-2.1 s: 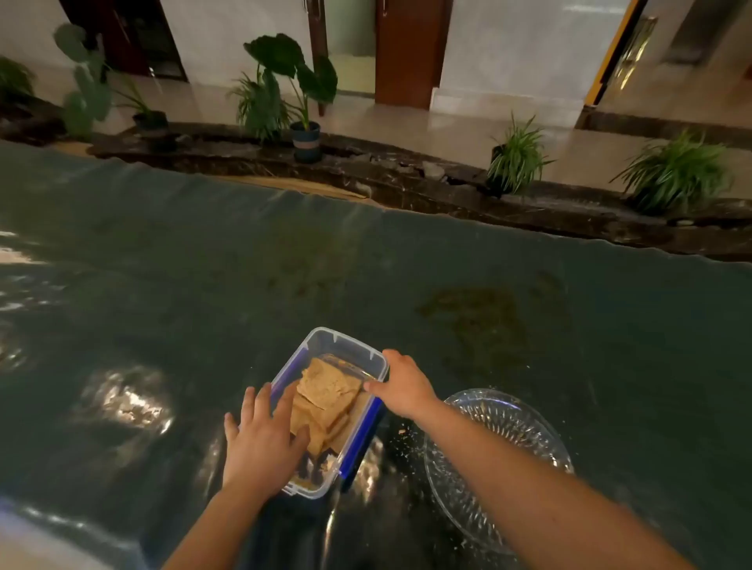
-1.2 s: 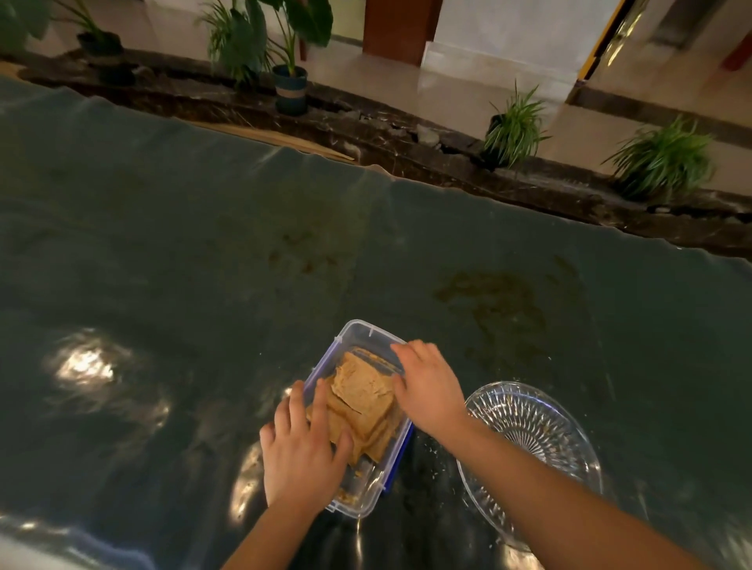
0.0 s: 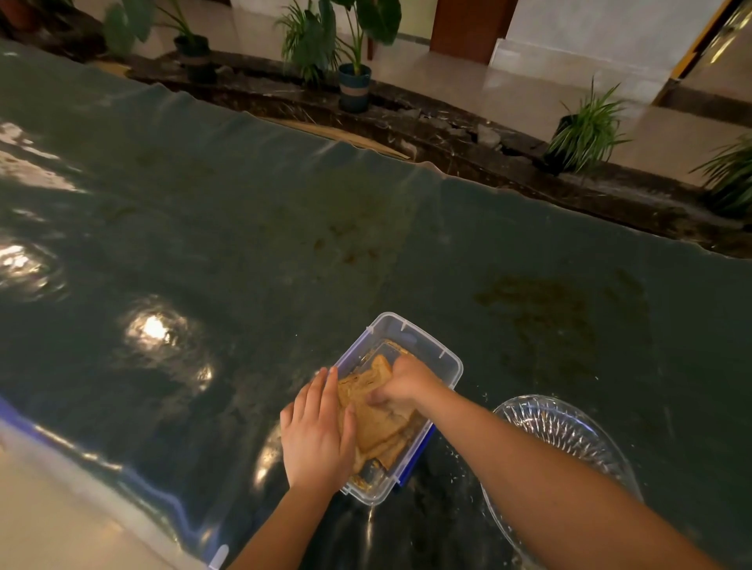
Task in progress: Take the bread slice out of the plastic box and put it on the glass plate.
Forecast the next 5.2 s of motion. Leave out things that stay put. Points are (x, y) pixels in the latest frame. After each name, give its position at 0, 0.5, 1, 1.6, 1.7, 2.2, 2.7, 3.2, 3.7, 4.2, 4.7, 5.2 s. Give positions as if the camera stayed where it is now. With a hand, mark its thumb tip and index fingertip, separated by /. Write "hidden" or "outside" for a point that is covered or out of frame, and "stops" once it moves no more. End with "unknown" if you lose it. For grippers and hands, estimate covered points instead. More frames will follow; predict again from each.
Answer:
dented bread slice: (371, 405) (365, 402) (403, 381) (519, 377) (545, 388) (574, 450) (569, 454) (574, 447) stops
notched bread slice: hidden hidden (389, 407) (486, 396) (508, 409) (540, 454) (537, 449) (535, 432) stops
flat square bread slice: hidden hidden hidden (388, 421) (388, 421) (388, 421) (388, 421) (388, 421) (384, 429) (381, 430) (468, 376) (565, 501)
left hand: (348, 405)/(333, 375) (348, 401)/(334, 374) (350, 402)/(336, 373) (364, 413)/(349, 375) (369, 415)/(354, 375) (370, 414)/(353, 378) (371, 414)/(354, 377) (364, 410)/(351, 374) (361, 408)/(351, 374) (362, 408)/(350, 376) (361, 409)/(348, 376) (363, 420)/(348, 381)
right hand: (361, 398)/(382, 380) (351, 412)/(359, 398) (401, 385)/(409, 363) (521, 384)/(515, 362) (545, 394)/(537, 373) (569, 453)/(578, 438) (571, 431)/(589, 402) (390, 389)/(389, 371) (366, 405)/(376, 379) (367, 402)/(373, 386) (472, 355)/(484, 344) (573, 474)/(576, 460)

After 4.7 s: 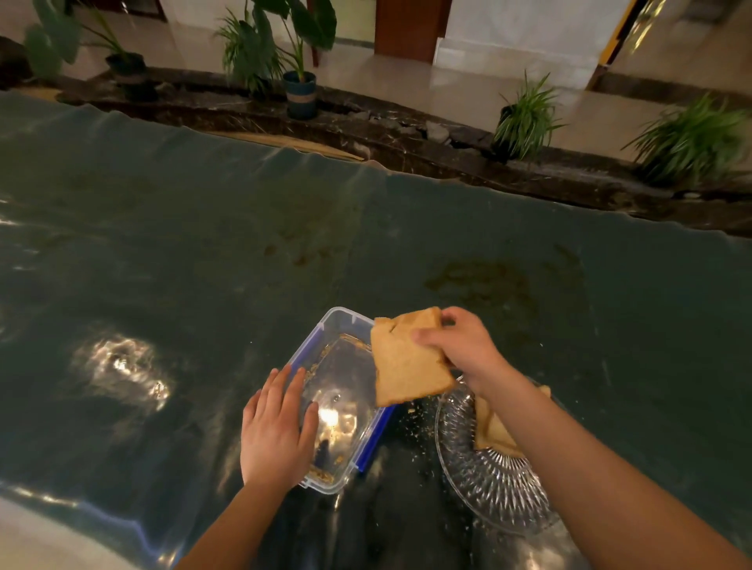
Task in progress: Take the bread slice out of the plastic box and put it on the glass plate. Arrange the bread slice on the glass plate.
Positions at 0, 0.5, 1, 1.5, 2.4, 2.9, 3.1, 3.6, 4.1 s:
dented bread slice: (505, 428) (505, 428) (505, 428) (518, 407) (519, 390) (519, 394) (522, 394) (528, 392) (527, 426)
notched bread slice: (483, 423) (483, 423) (483, 423) (483, 423) (491, 386) (492, 389) (493, 389) (498, 389) (522, 400)
flat square bread slice: (411, 356) (516, 460) (516, 472) (514, 467) (514, 467) (509, 461) (512, 456) (522, 453) (523, 497)
left hand: (312, 402)/(299, 373) (316, 413)/(300, 378) (442, 440)/(447, 411) (486, 416)/(474, 398) (501, 413)/(493, 399) (508, 446)/(489, 427) (509, 435)/(500, 419) (510, 426)/(507, 411) (511, 472)/(508, 455)
right hand: (412, 335)/(424, 324) (518, 434)/(522, 420) (545, 455)/(553, 442) (543, 411)/(548, 407) (534, 406)/(547, 393) (525, 436)/(540, 417) (531, 426)/(540, 413) (539, 434)/(548, 404) (539, 481)/(549, 442)

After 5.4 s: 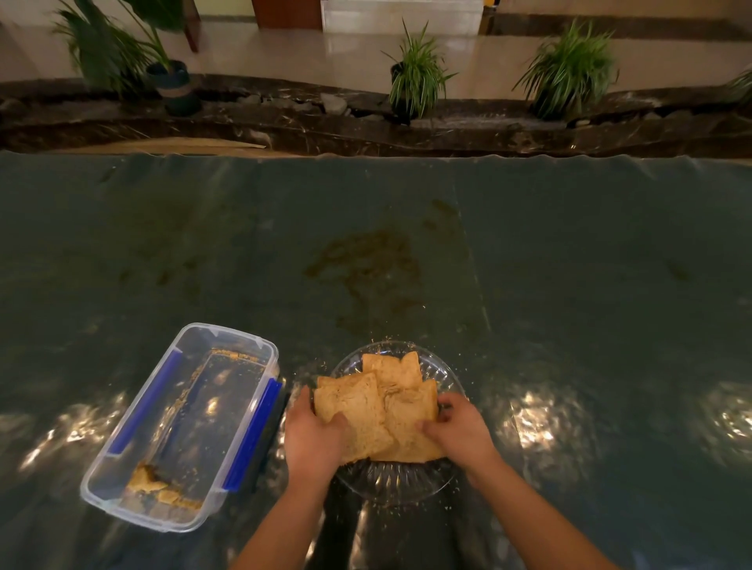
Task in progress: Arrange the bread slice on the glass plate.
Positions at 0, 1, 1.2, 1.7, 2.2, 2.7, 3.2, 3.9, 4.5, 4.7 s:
dented bread slice: (410, 421) (421, 408) (421, 416) (420, 419) (424, 417) (430, 410) (434, 400) (431, 400) (437, 398) (437, 398)
flat square bread slice: (353, 417) (385, 444) (374, 443) (340, 432) (338, 422) (340, 432) (340, 432) (340, 432) (348, 430) (346, 430)
tan bread slice: hidden (352, 408) (351, 403) (321, 391) (337, 388) stops
left hand: (342, 414)/(315, 386) (372, 423)/(352, 403) (367, 419)/(361, 407) (326, 396)/(315, 377) (379, 424)/(385, 409) (408, 415)/(406, 410) (413, 403)/(401, 383) (417, 416)/(413, 409) (332, 433)/(309, 403) (334, 432)/(316, 408)
right hand: (419, 427)/(429, 409) (414, 434)/(427, 405) (411, 428)/(421, 412) (431, 408)/(436, 401) (432, 412)/(441, 396) (433, 408)/(439, 392) (444, 399)/(452, 381) (456, 398)/(455, 373) (387, 422)/(388, 426) (367, 423)/(380, 426)

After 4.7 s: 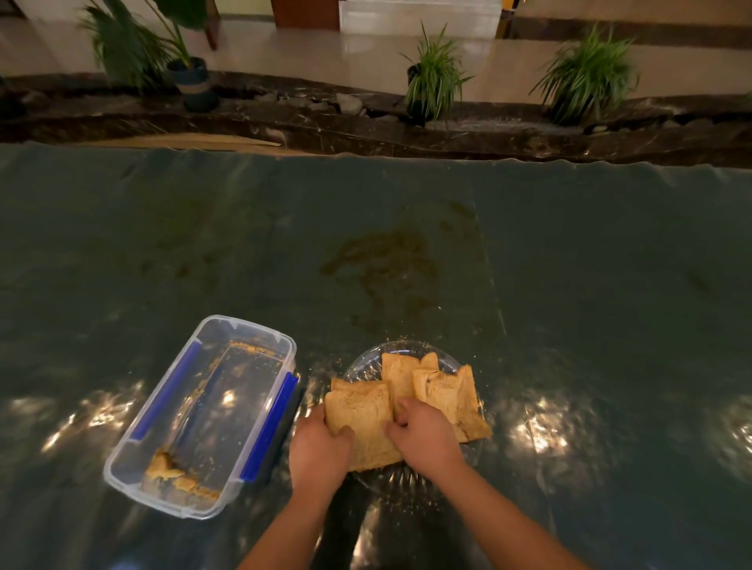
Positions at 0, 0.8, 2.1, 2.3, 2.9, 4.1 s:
dented bread slice: (451, 400) (451, 400) (456, 403) (447, 418) (456, 421) (445, 389)
notched bread slice: (402, 374) (402, 374) (402, 374) (402, 374) (405, 388) (414, 362)
flat square bread slice: (361, 427) (388, 443) (403, 450) (401, 450) (406, 454) (370, 413)
tan bread slice: (354, 384) hidden hidden hidden hidden (425, 428)
left hand: (350, 428)/(331, 403) (380, 457)/(363, 416) (376, 445)/(378, 432) (375, 445)/(380, 435) (380, 443)/(384, 426) (343, 402)/(343, 385)
right hand: (382, 421)/(395, 424) (408, 450)/(417, 421) (420, 380)/(418, 354) (419, 359)/(425, 346) (421, 373)/(416, 367) (430, 385)/(416, 370)

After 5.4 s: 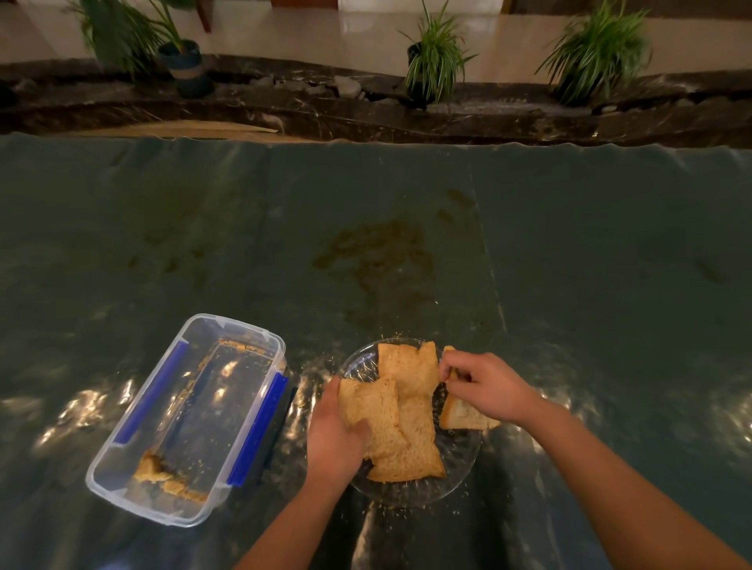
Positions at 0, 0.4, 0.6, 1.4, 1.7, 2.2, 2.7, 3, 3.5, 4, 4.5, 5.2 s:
dented bread slice: (465, 400) (454, 396) (458, 395) (464, 402) (471, 403) (436, 401) (429, 409) (430, 411) (425, 412) (438, 410) (438, 410) (431, 410)
tan bread slice: (409, 449) (409, 449) (409, 449) (409, 449) (409, 449) (409, 449) (409, 449) (409, 449) (409, 449) (409, 470) stops
left hand: (367, 420)/(338, 375) (361, 419)/(342, 373) (387, 412)/(383, 391) (451, 404)/(440, 401) (459, 409)/(441, 399) (408, 404)/(404, 387) (365, 411)/(344, 377) (356, 405)/(354, 386) (359, 418)/(353, 382) (374, 436)/(353, 406) (373, 426)/(353, 396) (372, 469)/(380, 411)
right hand: (449, 387)/(437, 385) (475, 379)/(470, 363) (481, 389)/(487, 379) (472, 407)/(477, 401) (485, 408)/(479, 400) (456, 411)/(451, 400) (460, 409)/(460, 395) (442, 376)/(444, 362) (429, 392)/(432, 376) (418, 470)/(440, 472) (433, 461)/(445, 472) (439, 483)/(442, 410)

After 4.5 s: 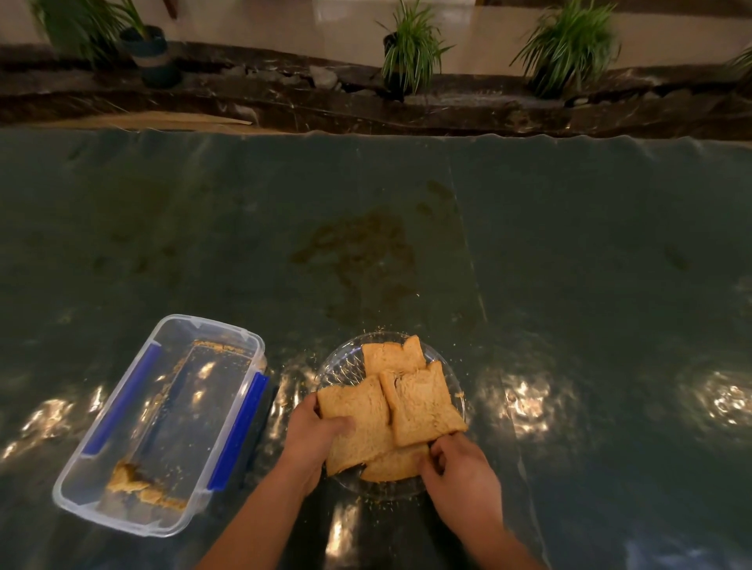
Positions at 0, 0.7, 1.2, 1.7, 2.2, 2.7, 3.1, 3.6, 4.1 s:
left hand: (357, 422)/(336, 393) (358, 466)/(364, 407) (356, 457)/(357, 394) (369, 454)/(376, 380) (377, 452)/(374, 389) (392, 453)/(384, 402) (404, 438)/(381, 374) (339, 459)/(322, 413) (340, 466)/(323, 417)
right hand: (418, 454)/(430, 464) (424, 475)/(426, 403) (421, 433)/(439, 384) (409, 364)/(420, 353) (435, 372)/(440, 366) (430, 400)/(440, 391) (437, 398)/(445, 385) (447, 425)/(448, 420) (440, 442)/(442, 408)

